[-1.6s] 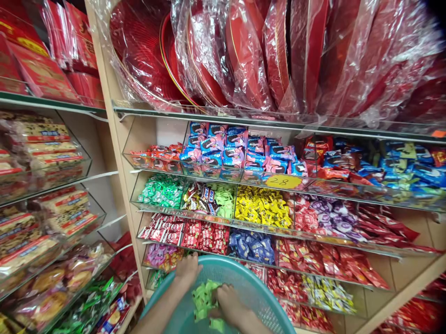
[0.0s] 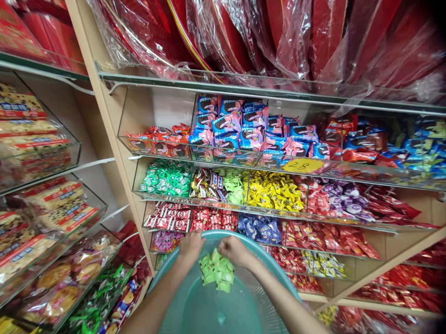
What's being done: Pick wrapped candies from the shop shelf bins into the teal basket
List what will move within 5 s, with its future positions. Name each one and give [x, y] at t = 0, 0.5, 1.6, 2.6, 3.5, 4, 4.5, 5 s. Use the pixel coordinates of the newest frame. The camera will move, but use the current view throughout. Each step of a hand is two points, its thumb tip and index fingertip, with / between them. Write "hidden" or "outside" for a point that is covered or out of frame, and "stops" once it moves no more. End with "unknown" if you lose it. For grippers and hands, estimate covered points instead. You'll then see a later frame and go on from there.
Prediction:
teal plastic basket: [223, 290] [227, 292] [229, 277] [229, 277] [227, 286] [226, 290] [227, 283] [230, 276]
light green wrapped candy: [216, 256] [218, 274] hidden hidden hidden hidden hidden hidden
light green wrapped candy: hidden hidden hidden hidden [210, 229] [222, 266] hidden hidden
right hand: [221, 251]/[220, 255] [224, 269]/[221, 274] [232, 192]/[233, 194] [229, 193]/[231, 194] [217, 223]/[214, 225] [234, 270]/[230, 275] [232, 257]/[229, 260] [234, 192]/[234, 194]

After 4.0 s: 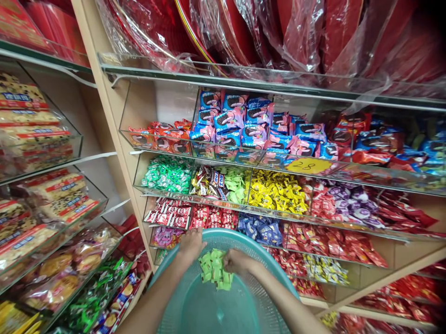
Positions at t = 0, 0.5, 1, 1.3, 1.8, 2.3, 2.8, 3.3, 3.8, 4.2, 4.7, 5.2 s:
teal plastic basket: [223, 289] [224, 282] [227, 276] [226, 274] [225, 279] [224, 286] [226, 287] [224, 277] [226, 273] [226, 274] [225, 283] [222, 286]
light green wrapped candy: hidden hidden hidden hidden hidden [212, 253] [211, 269] hidden hidden hidden hidden hidden
light green wrapped candy: hidden hidden hidden hidden hidden hidden hidden hidden hidden hidden [221, 215] [214, 255]
right hand: [231, 269]/[228, 274] [231, 256]/[227, 259] [235, 191]/[235, 193] [235, 191]/[235, 193] [237, 188]/[236, 190] [214, 245]/[213, 248] [216, 265]/[212, 267] [212, 245]/[215, 246] [232, 191]/[231, 195] [235, 190]/[235, 193] [224, 206]/[223, 208] [220, 254]/[220, 259]

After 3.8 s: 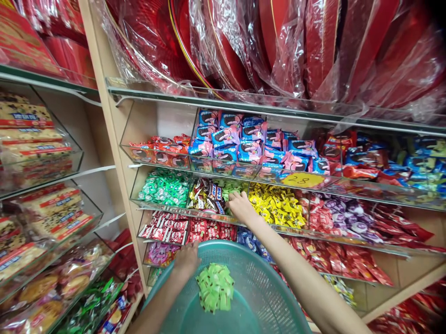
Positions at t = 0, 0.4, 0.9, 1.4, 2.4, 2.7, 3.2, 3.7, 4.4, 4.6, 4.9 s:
teal plastic basket: [224, 296] [224, 296] [224, 307] [220, 311] [226, 305] [224, 299] [223, 297] [222, 302] [220, 308] stops
light green wrapped candy: hidden hidden [218, 231] [212, 274] hidden hidden hidden hidden hidden hidden hidden
light green wrapped candy: hidden hidden hidden hidden hidden hidden hidden hidden [209, 261] [212, 269] [214, 271]
right hand: [230, 205]/[230, 209] [233, 204]/[233, 207] [222, 222]/[221, 224] [218, 273]/[218, 279] [228, 204]/[229, 206] [229, 201]/[228, 203] [229, 201]/[228, 202] [231, 199]/[230, 202] [212, 259]/[215, 263] [214, 267]/[218, 271] [216, 268]/[220, 273]

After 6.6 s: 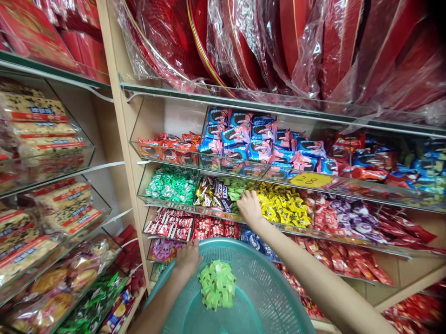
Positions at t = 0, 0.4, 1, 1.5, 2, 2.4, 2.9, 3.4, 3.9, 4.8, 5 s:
teal plastic basket: [228, 294] [229, 299] [228, 301] [230, 302] [231, 295] [229, 290] [226, 286] [227, 292] [226, 308] [225, 292] [228, 285]
light green wrapped candy: hidden hidden [230, 269] [229, 280] hidden hidden hidden hidden hidden hidden hidden
light green wrapped candy: hidden hidden hidden hidden hidden hidden hidden [238, 207] [219, 266] [215, 274] hidden
right hand: [241, 203]/[241, 206] [244, 201]/[243, 203] [234, 264]/[230, 267] [232, 278]/[229, 277] [232, 243]/[233, 244] [239, 198]/[237, 198] [239, 198]/[237, 199] [243, 194]/[242, 195] [225, 260]/[223, 264] [217, 269]/[218, 269] [225, 222]/[227, 230]

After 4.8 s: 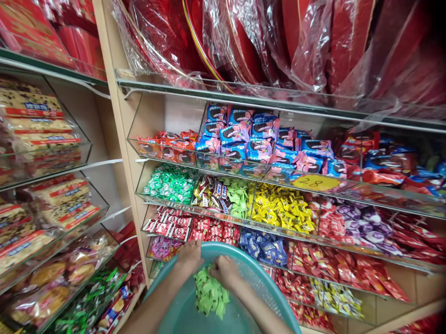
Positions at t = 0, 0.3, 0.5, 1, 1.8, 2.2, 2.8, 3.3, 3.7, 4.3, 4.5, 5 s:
teal plastic basket: [220, 296] [223, 288] [223, 291] [221, 292] [221, 300] [220, 306] [219, 303] [221, 297] [218, 292] [219, 295] [220, 300] [216, 307]
light green wrapped candy: hidden hidden hidden hidden [237, 197] [219, 260] [220, 269] hidden hidden hidden hidden hidden
light green wrapped candy: hidden hidden hidden hidden hidden hidden hidden hidden hidden hidden [232, 205] [216, 263]
left hand: [202, 260]/[200, 244] [199, 257]/[198, 242] [198, 257]/[195, 242] [196, 256]/[193, 244] [196, 253]/[193, 241] [198, 253]/[194, 241] [196, 257]/[193, 245] stops
right hand: [213, 272]/[214, 271] [222, 224]/[224, 232] [233, 197]/[234, 195] [234, 199]/[233, 198] [242, 192]/[243, 194] [227, 256]/[226, 261] [223, 270]/[227, 274] [237, 208]/[233, 208] [237, 210]/[231, 203] [238, 207]/[233, 203] [239, 207]/[236, 203] [222, 269]/[217, 258]

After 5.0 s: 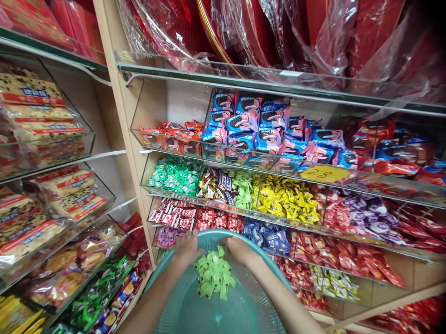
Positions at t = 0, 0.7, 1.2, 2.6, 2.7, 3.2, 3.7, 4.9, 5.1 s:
teal plastic basket: [222, 290] [222, 283] [226, 279] [225, 285] [225, 287] [222, 290] [221, 287] [224, 281] [224, 281]
light green wrapped candy: hidden hidden hidden [227, 211] [221, 226] [223, 247] [222, 253] hidden hidden
right hand: [227, 257]/[222, 246] [229, 263]/[224, 245] [239, 200]/[239, 202] [237, 209]/[236, 212] [231, 224]/[229, 228] [235, 246]/[232, 249] [232, 252]/[229, 252] [242, 195]/[240, 198] [243, 195]/[242, 197]

